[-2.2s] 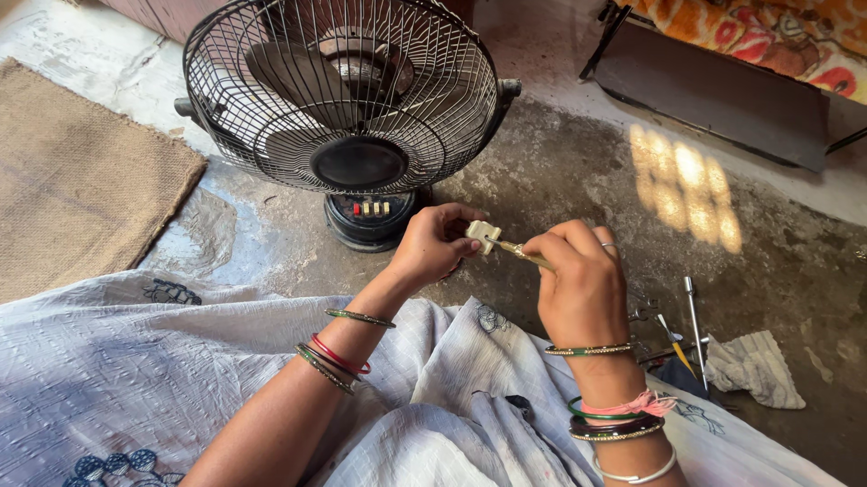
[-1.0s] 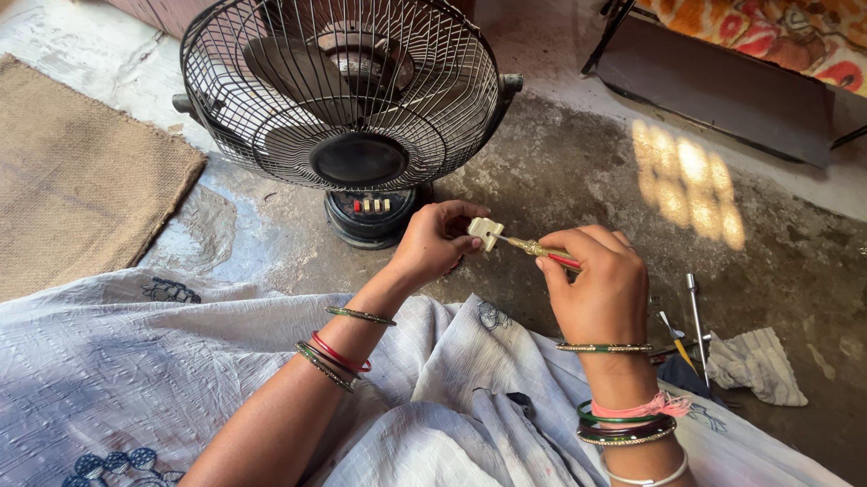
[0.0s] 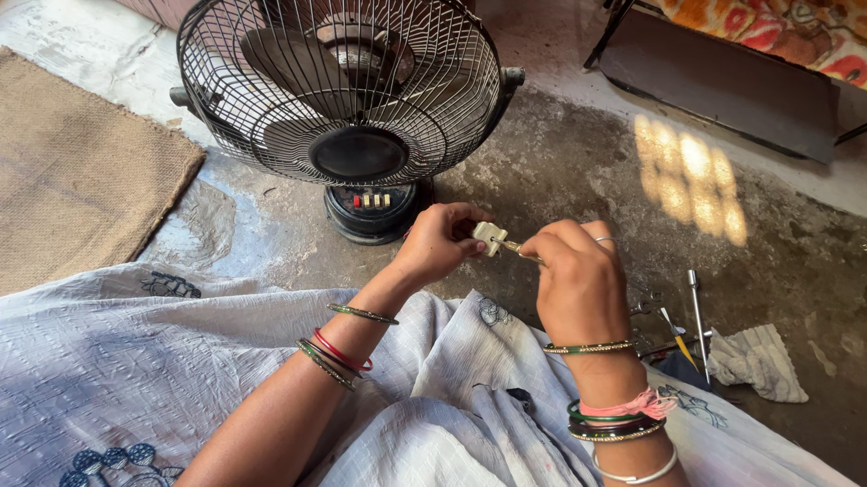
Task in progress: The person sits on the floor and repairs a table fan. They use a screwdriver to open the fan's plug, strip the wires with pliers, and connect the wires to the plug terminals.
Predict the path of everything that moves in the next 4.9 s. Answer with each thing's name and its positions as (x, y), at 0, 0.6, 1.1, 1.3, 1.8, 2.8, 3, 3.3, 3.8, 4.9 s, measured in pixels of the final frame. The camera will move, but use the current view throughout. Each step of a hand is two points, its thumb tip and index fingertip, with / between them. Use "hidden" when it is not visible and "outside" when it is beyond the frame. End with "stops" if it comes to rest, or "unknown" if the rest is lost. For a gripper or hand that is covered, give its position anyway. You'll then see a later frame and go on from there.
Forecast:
yellow tester screwdriver with red clip: (520, 250) (530, 256) (518, 253) (524, 254) (527, 261) (579, 222) (543, 221) (528, 225) (528, 222) (535, 246)
right hand: (534, 269)/(528, 250) (521, 258)/(534, 244) (522, 261)/(531, 251) (527, 269)/(529, 252) (525, 273)/(531, 253) (584, 223)/(562, 232) (534, 236)/(533, 247) (508, 242)/(514, 242) (517, 233)/(516, 240) (538, 252)/(540, 240)

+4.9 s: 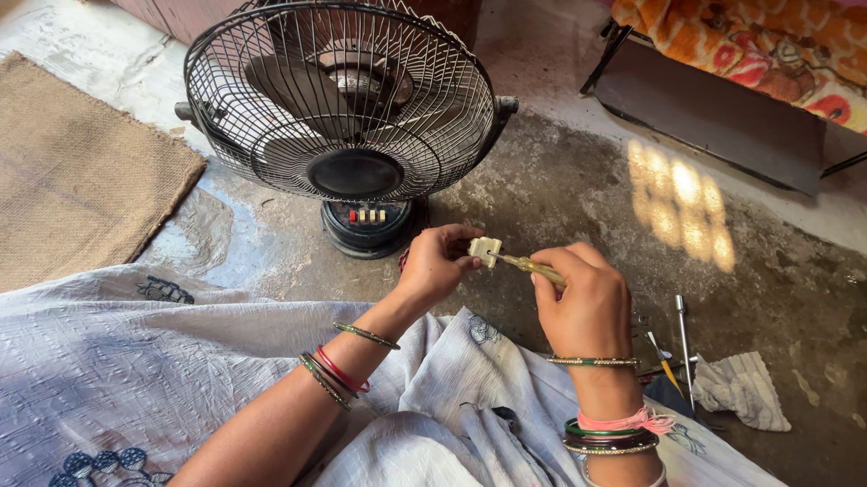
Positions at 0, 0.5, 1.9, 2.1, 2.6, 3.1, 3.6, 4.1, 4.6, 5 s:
cream plastic plug casing: (485, 250) (487, 253) (479, 250) (476, 251) (475, 248) (481, 255) (470, 262) (489, 249) (503, 255) (488, 248)
yellow tester screwdriver with red clip: (532, 266) (516, 264) (518, 270) (516, 269) (513, 291) hidden hidden hidden hidden hidden
red and black twisted fan cord: hidden hidden (445, 291) (447, 293) (459, 297) (464, 296) (463, 297) (430, 243) (460, 244) (446, 237)
left hand: (480, 262)/(484, 234) (480, 267)/(485, 239) (475, 261)/(477, 240) (472, 258)/(474, 240) (466, 243)/(472, 238) (466, 240)/(477, 242) (461, 241)/(477, 234) (475, 236)/(487, 220) (488, 248)/(474, 230) (475, 243)/(444, 237)
right hand: (535, 273)/(538, 261) (535, 277)/(525, 268) (525, 284)/(522, 268) (525, 281)/(523, 264) (522, 302)/(527, 298) (482, 264)/(487, 246) (496, 271)/(485, 255) (491, 262)/(497, 244) (521, 246)/(515, 253) (492, 260)/(499, 241)

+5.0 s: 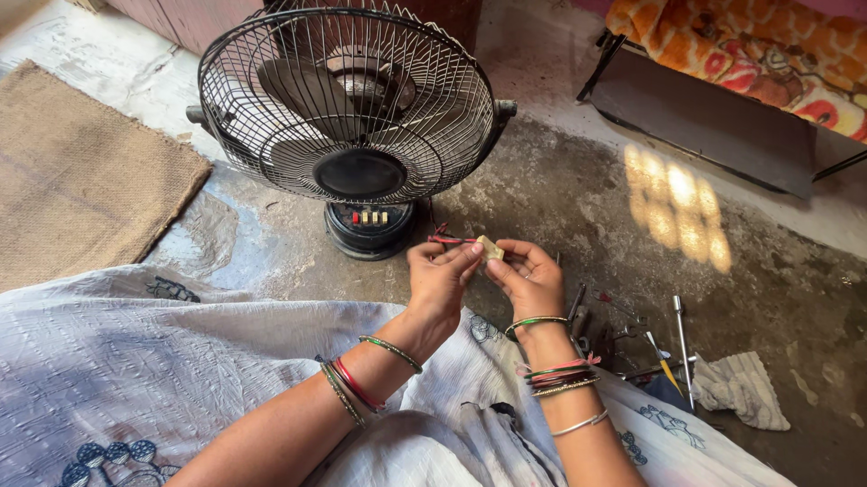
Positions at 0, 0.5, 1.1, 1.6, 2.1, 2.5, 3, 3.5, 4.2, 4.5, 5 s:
cream plastic plug casing: (489, 250) (496, 256) (504, 259) (502, 262) (508, 284) (495, 283) (507, 305) stops
cream plug cover half: hidden hidden hidden hidden (482, 281) (459, 297) (458, 295) hidden hidden hidden hidden
yellow tester screwdriver with red clip: hidden hidden hidden hidden hidden hidden (506, 331) hidden hidden hidden (522, 339)
red and black twisted fan cord: (447, 239) (443, 230) (447, 231) (464, 232) (474, 249) (453, 256) (455, 249) (455, 247) (443, 243) stops
left hand: (476, 246)/(445, 240) (499, 266)/(496, 249) (507, 280)/(500, 251) (506, 280)/(501, 255) (475, 279)/(488, 266) (478, 255)/(473, 270) (478, 253)/(469, 265) (481, 252)/(474, 261) (485, 252)/(483, 258) stops
right hand: (493, 262)/(499, 244) (505, 274)/(502, 255) (512, 260)/(504, 256) (509, 257)/(509, 262) (514, 266)/(501, 268) (509, 268)/(493, 268) (518, 312)/(517, 298) (504, 265)/(500, 260) (535, 267)/(532, 266) (544, 333)/(544, 331) (530, 345)/(533, 329)

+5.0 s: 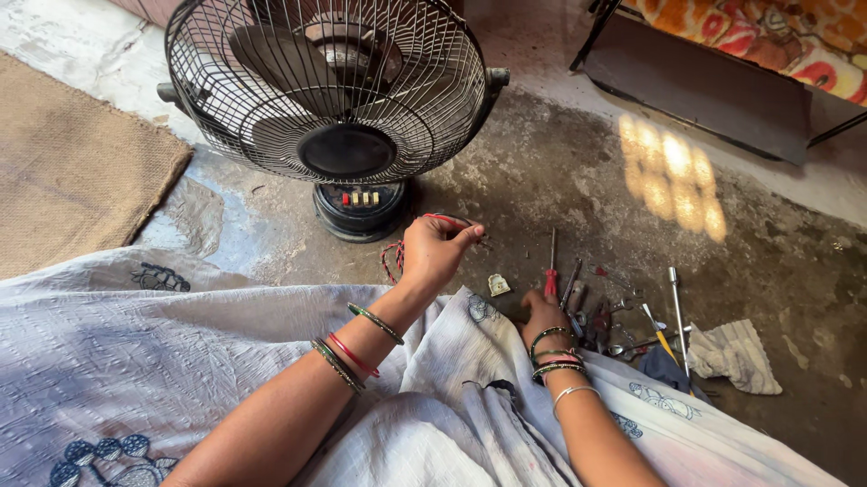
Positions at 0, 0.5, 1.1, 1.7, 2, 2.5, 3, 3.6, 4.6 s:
yellow tester screwdriver with red clip: (516, 318) (526, 269) (528, 222) (516, 224) (516, 228) (516, 229) (518, 236) (527, 230) (527, 230)
red and black twisted fan cord: (433, 216) (431, 213) (420, 208) (417, 207) (419, 206) stops
left hand: (480, 229)/(476, 232) (473, 222)/(467, 228) (462, 215)/(455, 220) (463, 216)/(457, 222) (465, 219)/(458, 224) stops
right hand: (523, 323)/(527, 307) (539, 259)/(541, 260) (550, 215)/(551, 208) (539, 229)/(539, 216) (534, 236)/(533, 220) (528, 235)/(522, 212) (531, 242)/(530, 226) (539, 235)/(540, 222) (537, 234)/(539, 222)

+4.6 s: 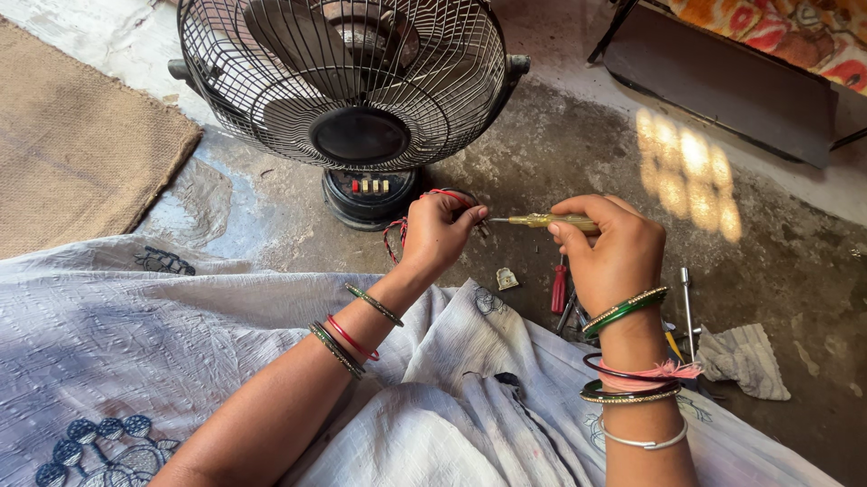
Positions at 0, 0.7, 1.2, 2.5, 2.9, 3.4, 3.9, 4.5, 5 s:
yellow tester screwdriver with red clip: (545, 221) (542, 224) (543, 223) (536, 225) (532, 225) (550, 219) (534, 274) hidden hidden
right hand: (555, 225)/(557, 213) (547, 225)/(557, 216) (552, 218)/(562, 216) (532, 225)/(545, 207) (540, 233)/(541, 219) (557, 224)/(566, 212) (542, 281)/(543, 274) (494, 231)/(502, 231) (496, 231)/(503, 230)

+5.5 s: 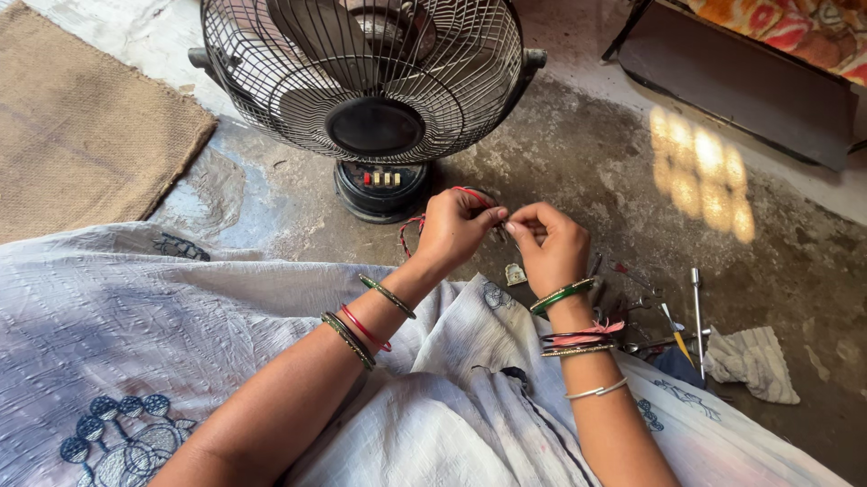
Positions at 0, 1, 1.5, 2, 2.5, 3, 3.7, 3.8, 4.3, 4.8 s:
left hand: (504, 212)/(496, 211) (504, 212)/(496, 212) (503, 206)/(495, 210) (505, 203)/(500, 217) (502, 217)/(499, 221) (507, 227)/(505, 225) (506, 249)/(499, 229) (507, 249)/(502, 228) (505, 247)/(499, 230) (499, 248)/(497, 228)
right hand: (510, 220)/(517, 221) (511, 220)/(518, 222) (536, 225)/(532, 217) (510, 231)/(513, 232) (512, 228)/(519, 225) (514, 231)/(515, 225) (517, 224)/(517, 231) (511, 231)/(513, 232) stops

